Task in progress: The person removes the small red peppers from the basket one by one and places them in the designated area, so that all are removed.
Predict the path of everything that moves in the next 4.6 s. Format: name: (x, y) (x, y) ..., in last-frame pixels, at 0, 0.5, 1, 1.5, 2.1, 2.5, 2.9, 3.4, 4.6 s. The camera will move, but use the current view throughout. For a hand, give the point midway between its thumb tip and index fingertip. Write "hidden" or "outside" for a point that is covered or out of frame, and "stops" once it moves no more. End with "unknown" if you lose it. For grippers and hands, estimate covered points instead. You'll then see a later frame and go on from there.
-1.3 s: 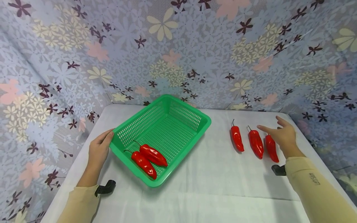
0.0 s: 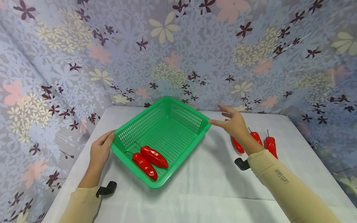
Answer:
red pepper: (154, 157) (154, 157) (154, 157) (154, 157) (154, 157) (154, 157) (154, 157) (153, 156) (156, 148)
right hand: (218, 112) (191, 114) (174, 120) (159, 130) (151, 129) (155, 143) (158, 147) (157, 151) (159, 145)

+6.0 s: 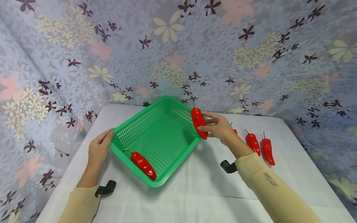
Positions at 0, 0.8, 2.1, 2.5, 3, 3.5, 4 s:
red pepper: (199, 123) (245, 134) (283, 156) (282, 158) (282, 159) (285, 159) (285, 160)
right hand: (204, 119) (249, 130) (289, 153) (288, 156) (289, 157) (292, 156) (294, 155)

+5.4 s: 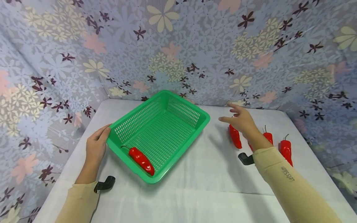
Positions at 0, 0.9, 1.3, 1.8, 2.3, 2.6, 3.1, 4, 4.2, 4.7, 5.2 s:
red pepper: (142, 160) (142, 160) (142, 160) (142, 160) (142, 160) (142, 160) (142, 155) (150, 126) (158, 123) (182, 116) (204, 117)
right hand: (228, 110) (173, 112) (153, 120) (140, 129) (139, 138) (138, 146) (138, 144) (152, 113) (160, 108) (186, 102) (208, 103)

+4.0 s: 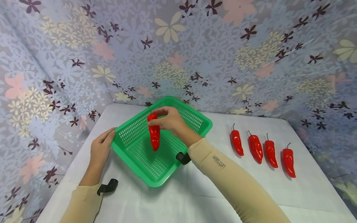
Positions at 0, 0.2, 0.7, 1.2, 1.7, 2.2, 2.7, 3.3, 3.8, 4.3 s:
red pepper: (154, 131) (162, 128) (185, 122) (206, 123) (221, 133) (219, 143) (218, 145) stops
right hand: (156, 118) (164, 114) (189, 109) (210, 110) (226, 120) (224, 131) (221, 134) (222, 135) (221, 134) (225, 122)

